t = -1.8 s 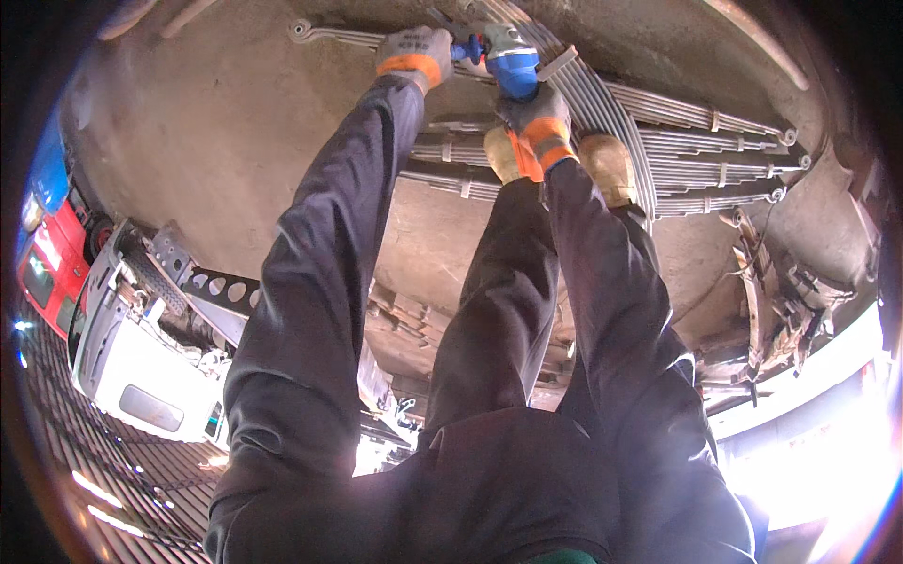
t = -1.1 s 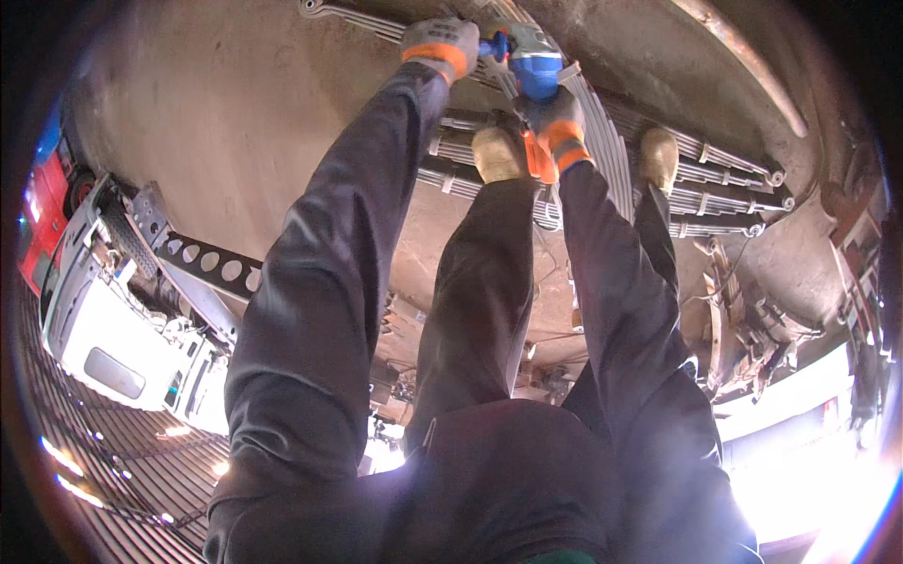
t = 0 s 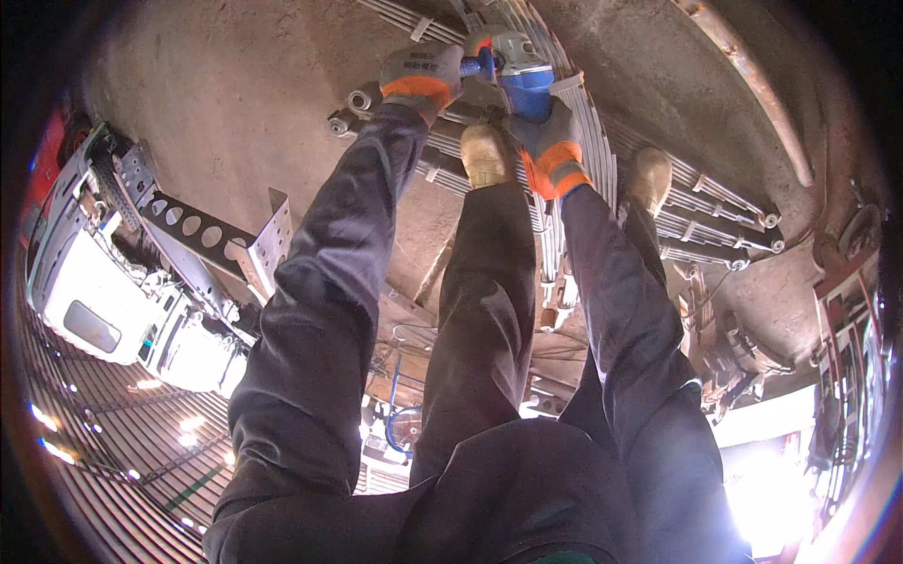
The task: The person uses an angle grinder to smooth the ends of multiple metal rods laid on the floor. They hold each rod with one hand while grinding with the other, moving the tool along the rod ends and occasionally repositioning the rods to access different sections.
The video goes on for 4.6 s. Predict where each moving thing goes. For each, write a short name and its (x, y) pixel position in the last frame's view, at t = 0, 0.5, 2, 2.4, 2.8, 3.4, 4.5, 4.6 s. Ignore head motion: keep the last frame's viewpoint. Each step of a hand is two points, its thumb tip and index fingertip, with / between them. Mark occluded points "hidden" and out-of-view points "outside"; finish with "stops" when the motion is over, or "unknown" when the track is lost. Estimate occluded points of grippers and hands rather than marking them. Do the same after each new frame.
blue angle grinder: (528, 89) (528, 57) (528, 115) (536, 106) (548, 109) (514, 113) (539, 58) (542, 59)
left hand: (451, 70)/(448, 64) (457, 33)/(441, 22) (459, 101)/(456, 88) (472, 73)/(469, 68) (492, 62)/(497, 50) (462, 78)/(466, 62) (462, 32)/(456, 26) (467, 30)/(458, 24)
right hand: (508, 115)/(524, 108) (507, 80)/(529, 72) (506, 141)/(525, 131) (510, 133)/(527, 121) (507, 120)/(530, 114) (483, 124)/(506, 113) (511, 84)/(525, 76) (515, 86)/(528, 78)

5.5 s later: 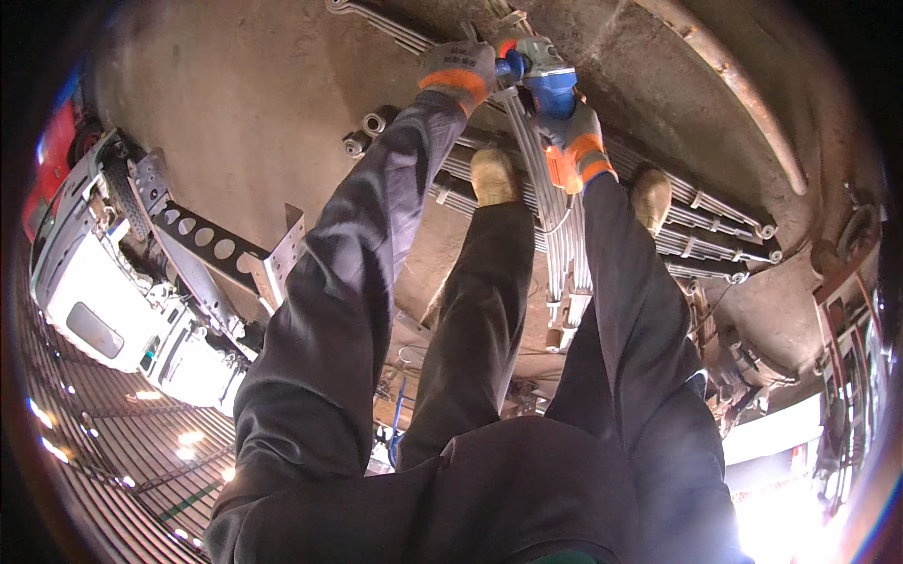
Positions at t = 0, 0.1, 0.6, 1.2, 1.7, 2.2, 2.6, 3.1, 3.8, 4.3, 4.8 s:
blue angle grinder: (552, 90) (561, 88) (552, 90) (561, 52) (566, 57) (568, 46) (569, 59) (488, 51) (487, 34) (523, 57) (563, 54)
left hand: (484, 69)/(481, 64) (491, 62)/(487, 57) (481, 60)/(480, 56) (518, 4)/(507, 2) outside outside (505, 14)/(509, 4) (424, 47)/(416, 43) (426, 36)/(414, 32) (479, 58)/(460, 57) (518, 93)/(508, 85)
right hand: (533, 115)/(546, 98) (536, 117)/(551, 101) (529, 110)/(543, 97) (536, 68)/(538, 65) (525, 66)/(535, 64) (522, 65)/(535, 61) (522, 74)/(543, 64) (481, 86)/(500, 70) (483, 73)/(504, 54) (530, 97)/(546, 77) (568, 89)/(573, 67)

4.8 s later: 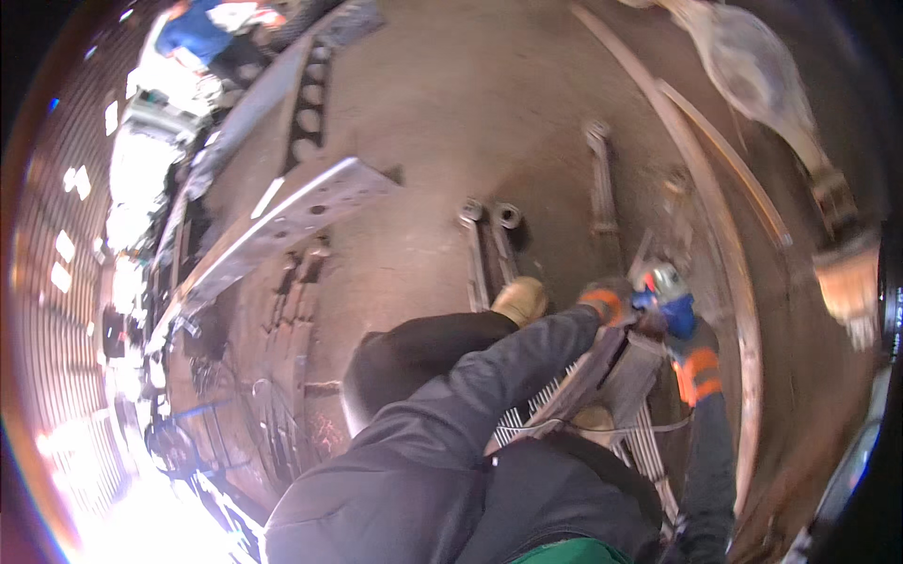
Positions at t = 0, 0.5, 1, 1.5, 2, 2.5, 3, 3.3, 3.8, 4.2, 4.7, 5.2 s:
blue angle grinder: (674, 309) (682, 301) (687, 303) (687, 299) (693, 301) (692, 307) (711, 314) (717, 330) (681, 300) (668, 285) (659, 275) (697, 320)
left hand: (619, 309)/(615, 298) (644, 310)/(625, 304) (643, 310)/(632, 306) (636, 305)/(629, 300) (639, 309)/(639, 302) (638, 314)/(638, 307) (660, 313)/(659, 304) (665, 319)/(661, 311) (625, 288)/(623, 280) (631, 250)/(629, 239) (623, 227)/(619, 217) (671, 269)/(673, 256)
right hand: (659, 333)/(670, 323) (674, 336)/(690, 324) (681, 337)/(694, 324) (679, 330)/(690, 319) (684, 330)/(693, 319) (685, 339)/(693, 327) (699, 343)/(707, 335) (699, 353)/(710, 346) (662, 326)/(673, 316) (636, 300)/(644, 293) (627, 281)/(638, 278) (667, 327)/(673, 328)

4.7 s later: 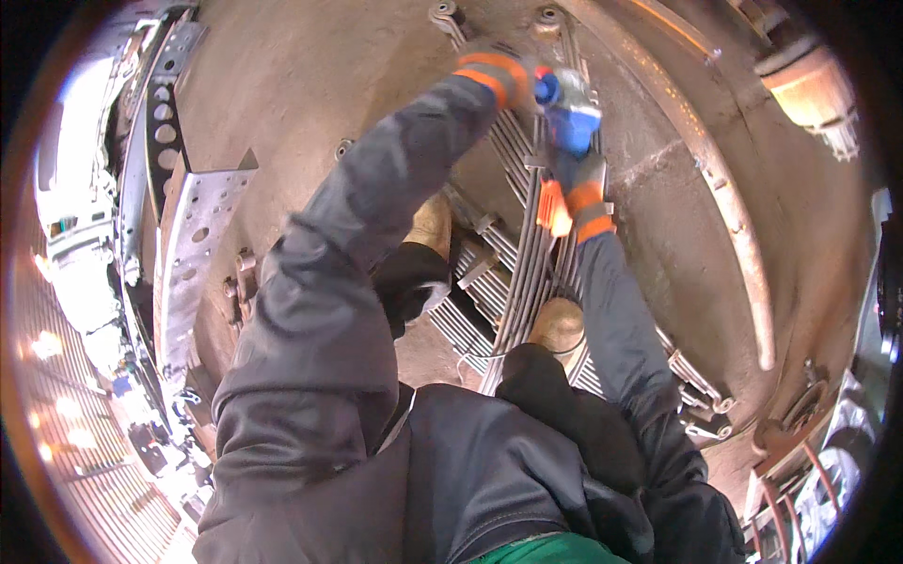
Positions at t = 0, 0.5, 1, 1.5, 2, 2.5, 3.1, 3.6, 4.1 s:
blue angle grinder: (573, 125) (640, 161) (661, 226) (625, 232) (626, 232) (627, 249) (622, 239) (633, 210) (607, 93)
left hand: (504, 89)/(497, 81) (580, 112)/(578, 98) (616, 175)/(614, 157) (585, 182)/(587, 166) (589, 177)/(591, 165) (582, 202)/(581, 186) (582, 208)/(573, 190) (587, 185)/(577, 163) (557, 100)/(543, 88)
right hand: (536, 145)/(551, 138) (605, 180)/(614, 179) (627, 242)/(632, 241) (593, 243)/(603, 244) (592, 246)/(602, 247) (596, 264)/(608, 267) (598, 264)/(618, 263) (604, 229)/(624, 224) (596, 130)/(618, 110)

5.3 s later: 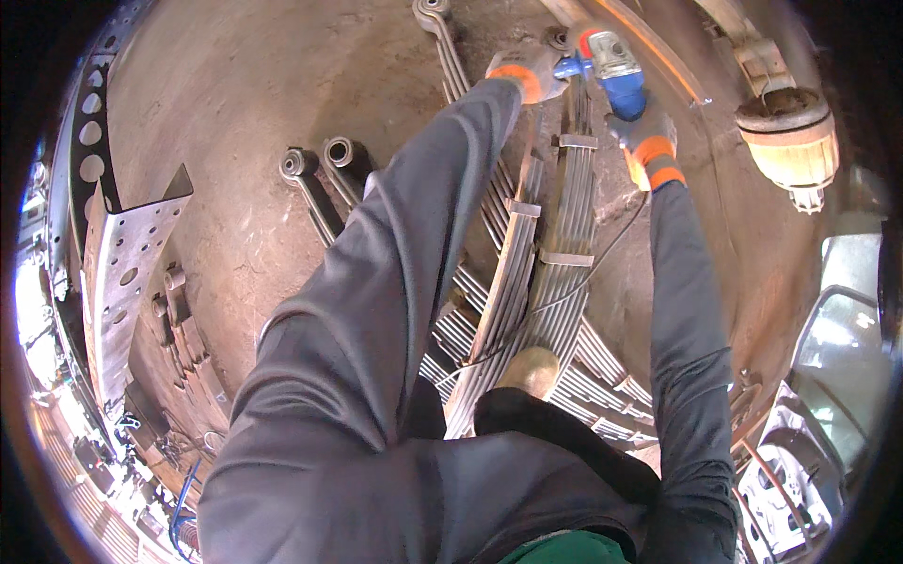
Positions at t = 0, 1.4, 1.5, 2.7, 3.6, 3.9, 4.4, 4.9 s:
blue angle grinder: (622, 87) (533, 116) (530, 118) (549, 129) (535, 113) (539, 104) (556, 54) (588, 75)
left hand: (567, 87)/(550, 71) (490, 79)/(476, 65) (485, 79)/(470, 65) (520, 92)/(493, 77) (504, 76)/(482, 67) (504, 54)/(494, 43) outside (571, 12)/(567, 5)
right hand: (608, 120)/(629, 102) (515, 149)/(521, 149) (510, 152)/(515, 151) (522, 166)/(530, 161) (511, 144)/(520, 145) (511, 126)/(520, 127) (522, 65)/(532, 71) (551, 74)/(553, 81)

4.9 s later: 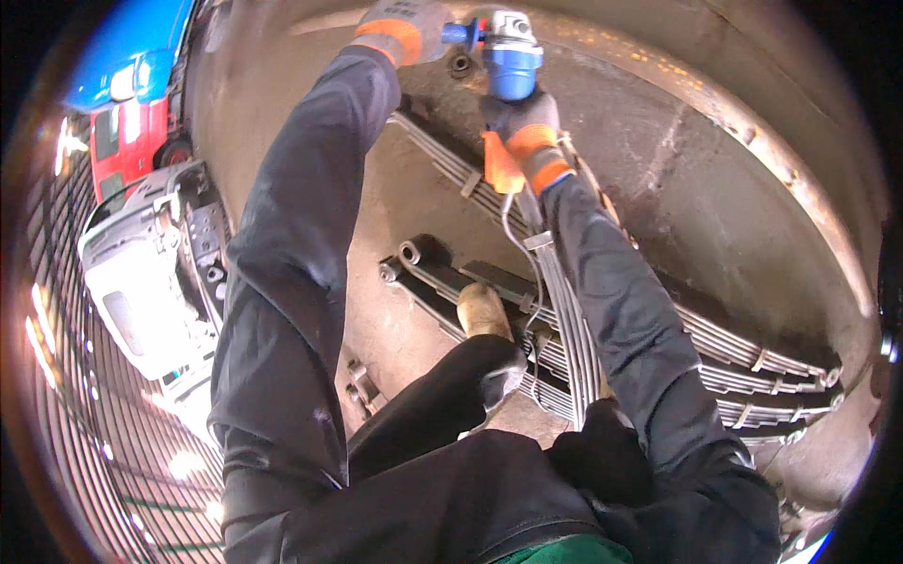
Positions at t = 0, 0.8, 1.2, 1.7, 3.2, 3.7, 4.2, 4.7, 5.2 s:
blue angle grinder: (512, 66) (501, 41) (483, 46) (461, 69) (461, 39) (439, 77) (489, 28) (549, 25) (506, 26)
left hand: (436, 40)/(433, 33) (437, 31)/(426, 28) (444, 56)/(439, 50) (443, 84)/(436, 78) (433, 66)/(428, 62) (414, 101)/(412, 94) (443, 49)/(437, 45) (487, 52)/(480, 43) (460, 61)/(452, 49)
right hand: (479, 101)/(497, 98) (479, 82)/(506, 79) (479, 85)/(506, 70) (465, 96)/(480, 67) (466, 79)/(487, 59) (439, 118)/(461, 90) (475, 75)/(507, 53) (543, 75)/(570, 56) (510, 78)/(543, 54)

